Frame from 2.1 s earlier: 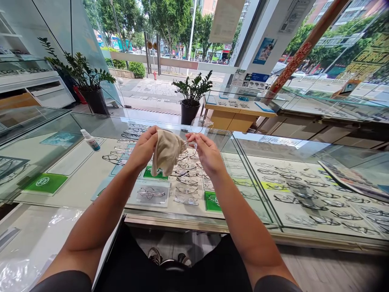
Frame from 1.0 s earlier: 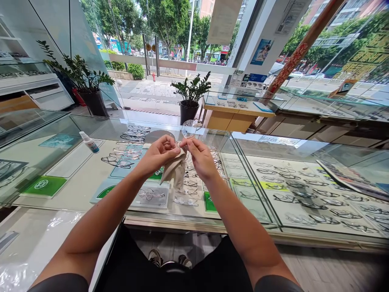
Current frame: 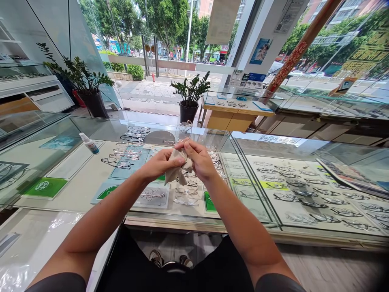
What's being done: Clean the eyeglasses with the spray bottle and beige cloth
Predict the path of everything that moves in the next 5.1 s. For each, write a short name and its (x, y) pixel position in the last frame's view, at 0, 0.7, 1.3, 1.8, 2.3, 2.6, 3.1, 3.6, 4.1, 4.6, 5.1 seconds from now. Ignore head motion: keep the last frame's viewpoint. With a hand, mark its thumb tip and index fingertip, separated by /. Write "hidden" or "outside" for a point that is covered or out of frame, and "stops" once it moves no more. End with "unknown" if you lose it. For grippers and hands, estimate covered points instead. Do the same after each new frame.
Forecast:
beige cleaning cloth: (176, 166) (177, 159) (180, 160) (178, 158) (175, 154) (169, 152) (169, 155) (170, 155) (172, 155) (170, 155) (168, 156)
thin-rimmed pink eyeglasses: (184, 137) (183, 137) (183, 138) (183, 137) (186, 136) (179, 144) stops
left hand: (186, 160)/(184, 165) (187, 153)/(183, 155) (182, 148)/(178, 160) (188, 155)/(185, 154) (171, 138)/(174, 150) (167, 133)/(178, 141) (173, 141)/(178, 142) (178, 149)/(178, 144) (179, 149)/(180, 145) (176, 143)/(179, 146) (172, 138)/(177, 147)
right hand: (185, 143)/(176, 149) (187, 141)/(176, 146) (186, 143)/(180, 145) (183, 143)/(181, 145) (190, 140)/(187, 144) (179, 151)/(179, 154) (181, 151)/(181, 156) (182, 151)/(183, 155) (180, 151)/(181, 156) (180, 152)/(180, 157) (178, 155)/(177, 159)

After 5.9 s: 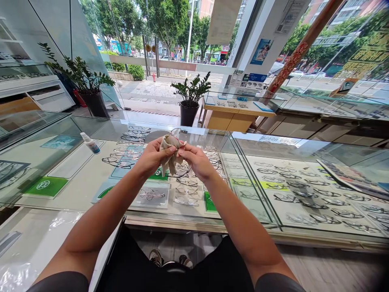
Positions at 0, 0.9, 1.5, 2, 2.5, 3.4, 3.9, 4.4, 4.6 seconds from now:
beige cleaning cloth: (170, 152) (167, 155) (169, 155) (170, 153) (168, 157) (169, 154) (157, 157) (159, 159) (157, 155)
left hand: (178, 148)/(178, 143) (179, 146)/(176, 147) (171, 139)/(174, 149) (179, 153)/(178, 149) (173, 140)/(170, 152) (165, 131)/(168, 144) (165, 140)/(159, 143) (169, 147)/(165, 149) (167, 144)/(162, 147)
right hand: (177, 152)/(177, 156) (173, 156)/(173, 158) (176, 152)/(179, 158) (177, 152)/(180, 159) (171, 156)/(175, 163) (177, 150)/(177, 156) (196, 136)/(196, 144) (194, 139)/(192, 146) (190, 141)/(191, 148)

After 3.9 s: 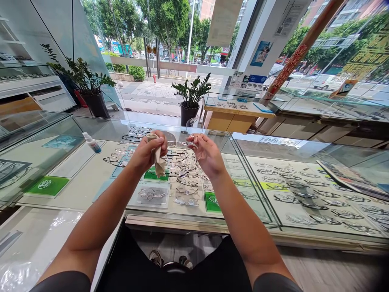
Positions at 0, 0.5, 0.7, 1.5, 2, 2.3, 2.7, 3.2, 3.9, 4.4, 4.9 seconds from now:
beige cleaning cloth: (158, 157) (161, 158) (158, 154) (161, 149) (161, 150) (150, 144) (150, 140) (143, 88) (155, 94) (158, 99) (166, 102)
thin-rimmed pink eyeglasses: (181, 142) (180, 142) (177, 144) (179, 145) (180, 148) (178, 138) (176, 134) (196, 81) (197, 85) (199, 89) (203, 91)
left hand: (166, 139)/(160, 143) (171, 146)/(166, 149) (168, 143)/(163, 146) (181, 156)/(176, 132) (181, 157)/(175, 136) (172, 143)/(158, 129) (172, 139)/(154, 126) (190, 87)/(158, 48) (191, 94)/(172, 63) (192, 106)/(179, 74) (197, 105)/(182, 68)
right hand: (197, 136)/(197, 143) (194, 138)/(193, 146) (191, 141)/(192, 148) (184, 149)/(186, 158) (185, 148)/(188, 155) (199, 143)/(197, 135) (200, 135)/(195, 133) (239, 82)/(232, 67) (220, 100)/(230, 71) (222, 105)/(226, 80) (221, 106)/(228, 81)

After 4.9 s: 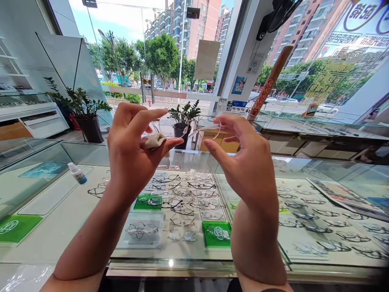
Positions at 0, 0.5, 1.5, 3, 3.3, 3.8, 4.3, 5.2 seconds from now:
thin-rimmed pink eyeglasses: (189, 129) (185, 129) (192, 120) (190, 117) (188, 113) (185, 107) (184, 107) (183, 113)
left hand: (183, 143)/(169, 111) (180, 141)/(167, 116) (180, 131)/(165, 104) (184, 135)/(163, 106) (180, 132)/(159, 105) (180, 136)/(149, 102) (180, 135)/(149, 101) (180, 133)/(149, 97)
right hand: (207, 140)/(211, 119) (201, 142)/(208, 123) (207, 133)/(212, 113) (203, 132)/(215, 102) (208, 129)/(210, 107) (224, 123)/(218, 114) (222, 124)/(218, 116) (223, 120)/(220, 115)

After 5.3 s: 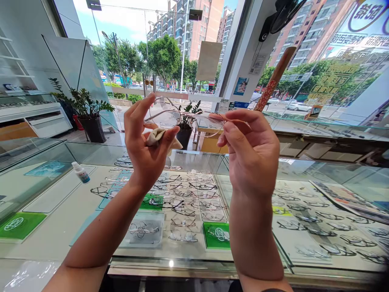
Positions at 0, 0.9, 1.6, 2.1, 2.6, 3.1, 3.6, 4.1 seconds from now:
beige cleaning cloth: (159, 137) (157, 139) (163, 142) (160, 140) (162, 139) (166, 143) (172, 145) (170, 145)
thin-rimmed pink eyeglasses: (187, 114) (183, 121) (183, 122) (184, 123) (186, 131) (189, 133) (192, 125) (187, 123)
left hand: (183, 133)/(153, 98) (180, 131)/(146, 104) (179, 124)/(160, 109) (176, 124)/(159, 108) (189, 138)/(170, 108) (193, 140)/(177, 113) (195, 137)/(187, 142) (191, 135)/(186, 137)
right hand: (224, 121)/(222, 116) (217, 123)/(213, 118) (218, 122)/(214, 117) (217, 123)/(211, 118) (205, 131)/(201, 127) (194, 136)/(194, 138) (196, 132)/(194, 134) (190, 133)/(188, 134)

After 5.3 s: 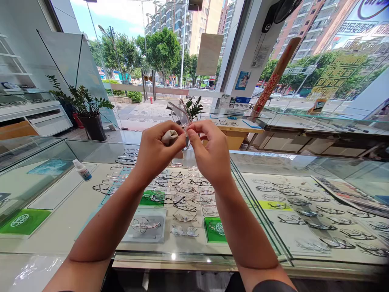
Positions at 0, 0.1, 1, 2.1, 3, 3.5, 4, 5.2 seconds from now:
beige cleaning cloth: (171, 139) (170, 139) (166, 144) (156, 166) (144, 166) (145, 165) (146, 165) (165, 150)
thin-rimmed pink eyeglasses: (184, 123) (187, 121) (182, 123) (174, 161) (176, 167) (176, 163) (176, 159) (191, 123)
left hand: (185, 136)/(183, 141) (185, 136)/(183, 140) (188, 131)/(179, 135) (166, 162)/(165, 161) (168, 169)/(170, 166) unknown
right hand: (190, 130)/(187, 134) (191, 128)/(189, 131) (184, 132)/(180, 132) (188, 146)/(191, 150) (187, 149)/(189, 152) (190, 162)/(195, 161) (198, 175)/(198, 169) (183, 134)/(190, 139)

